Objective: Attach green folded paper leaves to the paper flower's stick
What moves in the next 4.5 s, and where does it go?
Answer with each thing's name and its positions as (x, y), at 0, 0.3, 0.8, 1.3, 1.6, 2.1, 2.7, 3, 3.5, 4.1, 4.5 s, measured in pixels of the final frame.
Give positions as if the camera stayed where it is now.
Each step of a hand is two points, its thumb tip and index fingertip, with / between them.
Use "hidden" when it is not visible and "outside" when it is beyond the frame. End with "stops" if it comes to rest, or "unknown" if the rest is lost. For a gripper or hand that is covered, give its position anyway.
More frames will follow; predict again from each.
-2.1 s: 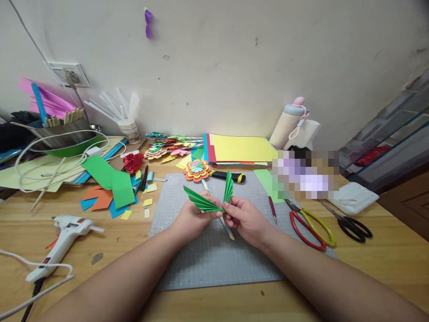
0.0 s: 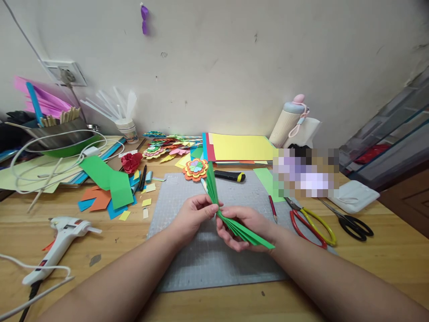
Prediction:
green pleated paper leaf: (224, 219) (224, 222) (218, 204) (214, 216) (215, 216) (216, 219) (226, 218) (226, 218) (227, 218) (227, 219) (226, 222)
left hand: (220, 207)/(221, 208) (224, 210)/(221, 213) (222, 210)/(224, 208) (215, 204)/(221, 199) (216, 204)/(222, 202) (218, 206)/(226, 201) (221, 209)/(224, 200) (222, 211)/(224, 201) (225, 212)/(224, 208) (224, 214)/(213, 211) (225, 223)/(218, 218)
right hand: (221, 212)/(219, 226) (222, 217)/(217, 228) (221, 210)/(219, 221) (227, 206)/(220, 203) (226, 205)/(223, 201) (227, 206)/(224, 201) (227, 204)/(226, 208) (226, 206)/(222, 210) (226, 206)/(228, 215) (225, 209)/(234, 223) (225, 211)/(230, 221)

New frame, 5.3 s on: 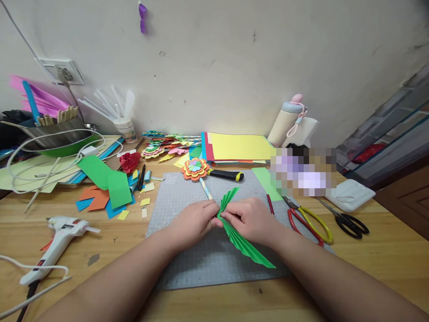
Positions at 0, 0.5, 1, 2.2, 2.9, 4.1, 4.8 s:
right hand: (224, 213)/(235, 224) (223, 215)/(235, 226) (223, 218)/(237, 229) (223, 220)/(235, 231) (227, 205)/(242, 220) (214, 235)/(205, 205) (212, 233)/(207, 206)

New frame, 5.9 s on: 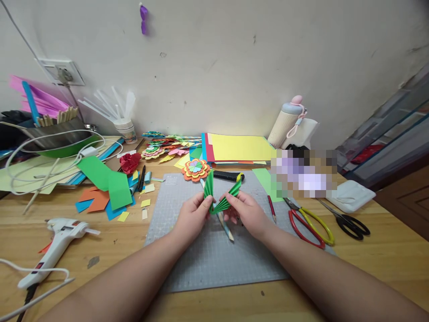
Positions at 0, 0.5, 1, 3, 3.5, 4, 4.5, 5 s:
green pleated paper leaf: (220, 207) (222, 204) (221, 207) (215, 205) (215, 205) (213, 199) (222, 202) (227, 209)
left hand: (213, 197)/(214, 204) (222, 206)/(222, 220) (211, 193)/(213, 205) (226, 213)/(218, 207) (227, 216)/(218, 207) (219, 204)/(216, 202) (214, 202)/(218, 201) (219, 206)/(222, 204)
right hand: (225, 194)/(222, 203) (221, 204)/(221, 211) (227, 192)/(227, 200) unknown

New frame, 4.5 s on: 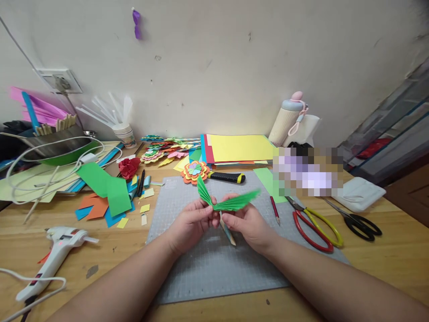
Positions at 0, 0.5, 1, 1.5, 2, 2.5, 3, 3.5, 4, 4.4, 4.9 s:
green pleated paper leaf: (222, 207) (227, 213) (226, 218) (229, 213) (222, 213) (227, 225) (226, 220) (227, 219) (226, 225) (228, 221) (231, 227)
left hand: (213, 206)/(218, 206) (218, 211)/(221, 209) (218, 207)/(216, 215) (220, 207)/(219, 215) (215, 203)/(214, 206) (222, 213)/(222, 217) (222, 214)/(220, 218) (225, 221)/(219, 224) (220, 212)/(217, 217) (222, 216)/(219, 218) (226, 225)/(222, 228)
right hand: (222, 216)/(221, 206) (222, 219)/(221, 213) (220, 221)/(218, 222) (226, 215)/(221, 212) (229, 203)/(224, 205) (225, 218)/(223, 229) (224, 218)/(228, 230) (224, 227)/(226, 238) (221, 217)/(219, 233) (224, 214)/(227, 231) (227, 223)/(232, 240)

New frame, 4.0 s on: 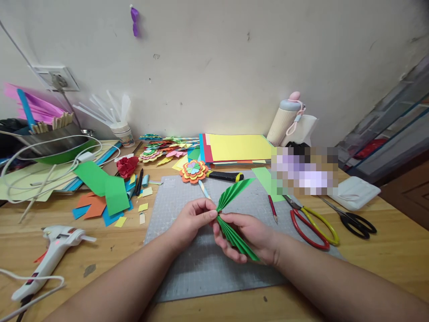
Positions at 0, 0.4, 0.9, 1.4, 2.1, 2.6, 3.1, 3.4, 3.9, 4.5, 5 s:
green pleated paper leaf: (224, 224) (226, 220) (229, 226) (230, 229) (231, 226) (237, 232) (237, 230) (236, 227) (236, 225) (236, 223) (236, 207)
left hand: (218, 211)/(215, 216) (220, 215)/(217, 217) (224, 224)/(220, 227) (226, 230)/(218, 231) (226, 229)/(217, 230) (229, 234)/(227, 236) (231, 237)/(230, 234) (227, 233)/(230, 231) (226, 232)/(230, 229) (224, 230)/(228, 230) (224, 221)/(219, 227)
right hand: (219, 216)/(217, 232) (222, 213)/(225, 229) (225, 222)/(230, 238) (223, 224)/(232, 242) (229, 224)/(226, 238) (222, 249)/(205, 213) (225, 248)/(208, 212) (222, 238)/(204, 224) (221, 233)/(208, 213) (217, 233)/(205, 213) (261, 179)/(236, 187)

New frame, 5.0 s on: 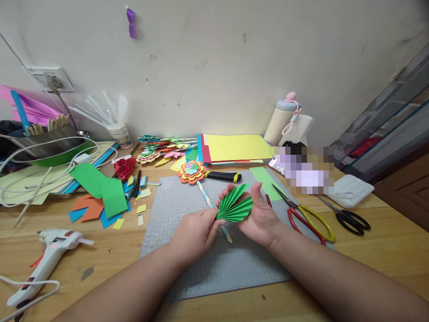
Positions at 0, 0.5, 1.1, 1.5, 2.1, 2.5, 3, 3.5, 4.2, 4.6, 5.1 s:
green pleated paper leaf: (234, 207) (237, 215) (234, 215) (222, 220) (220, 226) (219, 226) (219, 233) (217, 233) (216, 234) (216, 238) (232, 242)
left hand: (222, 221)/(217, 226) (229, 223)/(222, 237) (226, 223)/(215, 237) (216, 209)/(217, 211) (205, 201)/(204, 205) (215, 208)/(212, 214) (217, 210)/(215, 216) (216, 209)/(214, 216) (216, 209)/(214, 217) (220, 212)/(217, 211) (220, 215)/(215, 213)
right hand: (258, 178)/(233, 186) (242, 192)/(242, 207) (232, 198)/(227, 198) (232, 191)/(231, 200) (229, 196)/(229, 205) (222, 206)/(227, 217) (221, 212)/(225, 224) (219, 214)/(224, 226) (218, 215)/(224, 227) (218, 217)/(224, 227) (221, 216)/(222, 224)

